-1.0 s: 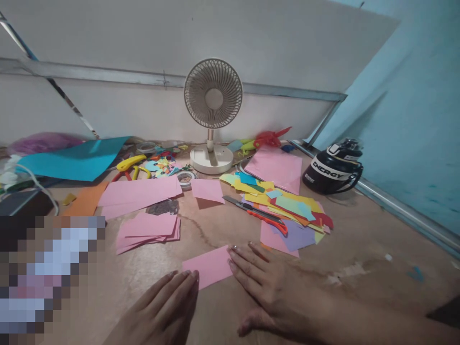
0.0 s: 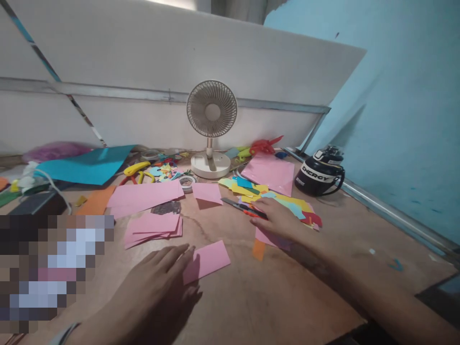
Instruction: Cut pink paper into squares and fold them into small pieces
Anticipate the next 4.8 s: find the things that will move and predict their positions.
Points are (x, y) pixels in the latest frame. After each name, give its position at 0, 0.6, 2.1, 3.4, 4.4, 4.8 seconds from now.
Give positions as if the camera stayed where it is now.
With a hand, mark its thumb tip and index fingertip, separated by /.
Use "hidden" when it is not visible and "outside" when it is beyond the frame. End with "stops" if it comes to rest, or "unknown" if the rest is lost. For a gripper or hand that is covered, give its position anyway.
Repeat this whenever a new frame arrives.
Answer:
red and black utility knife: (248, 209) (249, 214) (246, 244) (235, 245) (230, 253) (227, 257)
left hand: (195, 286)/(195, 254) (195, 263)/(191, 274) (204, 331)/(214, 255) (192, 274)/(209, 246) stops
right hand: (252, 219)/(250, 213) (258, 219)/(253, 216) (251, 254)/(238, 248) (235, 249)/(227, 248) (235, 261)/(225, 258) (233, 265)/(223, 262)

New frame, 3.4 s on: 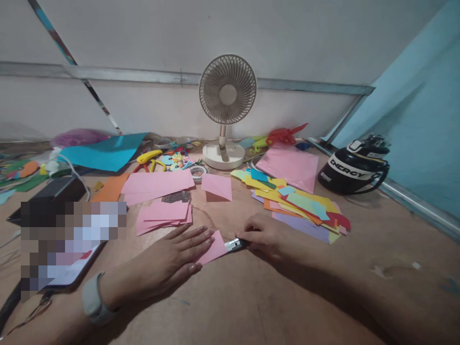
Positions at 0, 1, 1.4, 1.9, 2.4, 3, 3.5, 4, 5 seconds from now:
red and black utility knife: (246, 242) (241, 250) (237, 254) (238, 254) (233, 260) (231, 263) (222, 267) (229, 237) (262, 217)
left hand: (199, 268)/(218, 241) (199, 267)/(219, 242) (199, 266)/(219, 241) (193, 261)/(213, 241) (190, 261)/(214, 243) (191, 261)/(213, 244) (190, 260)/(213, 244) (189, 261)/(213, 246) (193, 277)/(193, 266)
right hand: (246, 246)/(237, 244) (246, 259)/(235, 255) (243, 263)/(232, 259) (243, 262)/(230, 256) (237, 264)/(226, 262) (234, 268)/(225, 266) (225, 270)/(219, 271) (243, 237)/(233, 228) (220, 252)/(212, 250)

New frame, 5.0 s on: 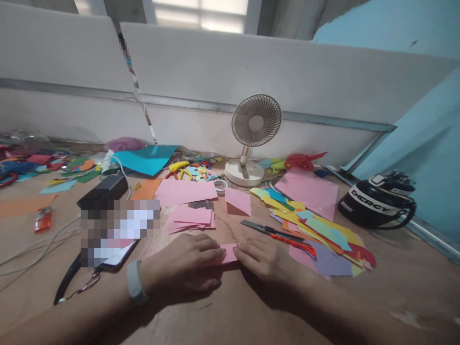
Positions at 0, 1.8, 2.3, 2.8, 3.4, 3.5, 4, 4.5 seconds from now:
pink paper square: (238, 201) (235, 225) (239, 260) (235, 262) (232, 258) stops
right hand: (243, 260)/(235, 258) (238, 260)/(240, 264) (243, 328)/(244, 331) (244, 282)/(248, 284) (244, 260)/(253, 266) (244, 257)/(254, 264) stops

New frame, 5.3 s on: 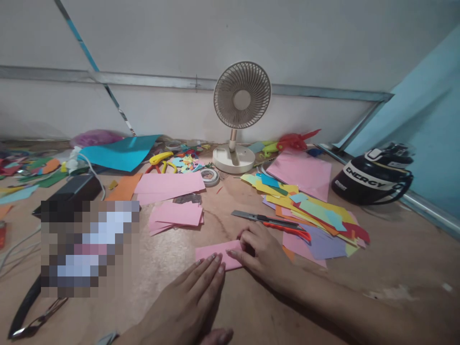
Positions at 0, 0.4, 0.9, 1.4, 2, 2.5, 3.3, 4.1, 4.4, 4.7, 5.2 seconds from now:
pink paper square: (220, 255) (220, 256) (220, 253) (219, 257) (212, 246) (216, 242) (218, 245) (217, 245) (218, 246) (220, 246) (223, 247)
red and black utility knife: (273, 223) (273, 223) (273, 223) (273, 223) (273, 223) (267, 218) (262, 245) (259, 252) (259, 253) (258, 254) (263, 247)
left hand: (225, 333)/(230, 272) (225, 333)/(226, 274) (230, 332)/(228, 274) (217, 343)/(226, 276) (201, 275)/(213, 253) (199, 268)/(223, 254) (205, 323)/(223, 252) (205, 334)/(222, 250) unknown
right hand: (233, 249)/(245, 254) (233, 249)/(244, 254) (226, 314)/(222, 262) (242, 342)/(237, 264) (249, 251)/(241, 228) (280, 228)/(267, 217) (274, 249)/(256, 245) (261, 259)/(250, 254) (262, 260)/(251, 256) (260, 262)/(247, 255) (263, 255)/(249, 248)

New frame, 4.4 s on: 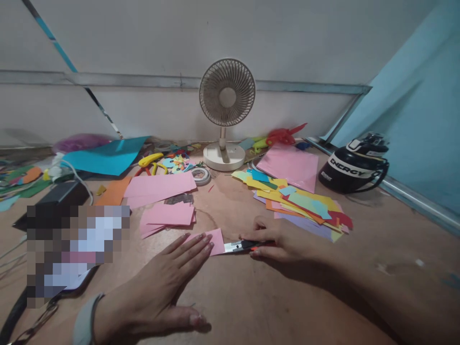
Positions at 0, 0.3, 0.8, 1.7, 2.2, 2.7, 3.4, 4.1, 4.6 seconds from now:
red and black utility knife: (249, 246) (248, 247) (253, 241) (246, 251) (243, 253) (242, 256) (239, 256) (236, 258) (234, 259)
right hand: (253, 253)/(242, 250) (250, 255)/(238, 250) (253, 249)/(240, 243) (251, 258)/(238, 253) (247, 260)/(234, 254) (246, 261)/(234, 254) (241, 263)/(236, 257) (241, 265)/(237, 261) (237, 266)/(231, 261)

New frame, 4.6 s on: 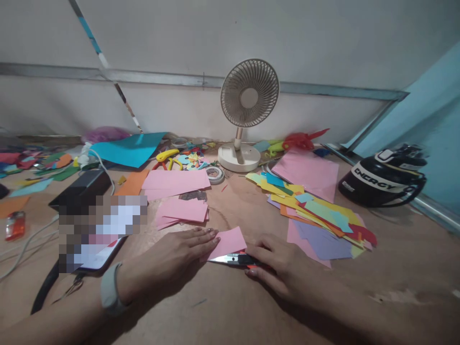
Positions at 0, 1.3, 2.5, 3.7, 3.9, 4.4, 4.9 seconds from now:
pink paper square: (226, 242) (225, 242) (226, 243) (192, 209) hidden hidden hidden
red and black utility knife: (247, 261) (243, 261) (241, 269) (272, 207) stops
left hand: (206, 257)/(221, 243) (206, 257)/(224, 243) (205, 258)/(222, 245) (170, 216)/(189, 208) (175, 220)/(186, 211) (182, 220)/(184, 206) (184, 206)/(182, 199)
right hand: (250, 267)/(243, 262) (248, 269)/(242, 263) (246, 271)/(238, 265) (273, 211)/(273, 206) (272, 211)/(272, 206) (272, 211)/(270, 206) (272, 210)/(271, 210)

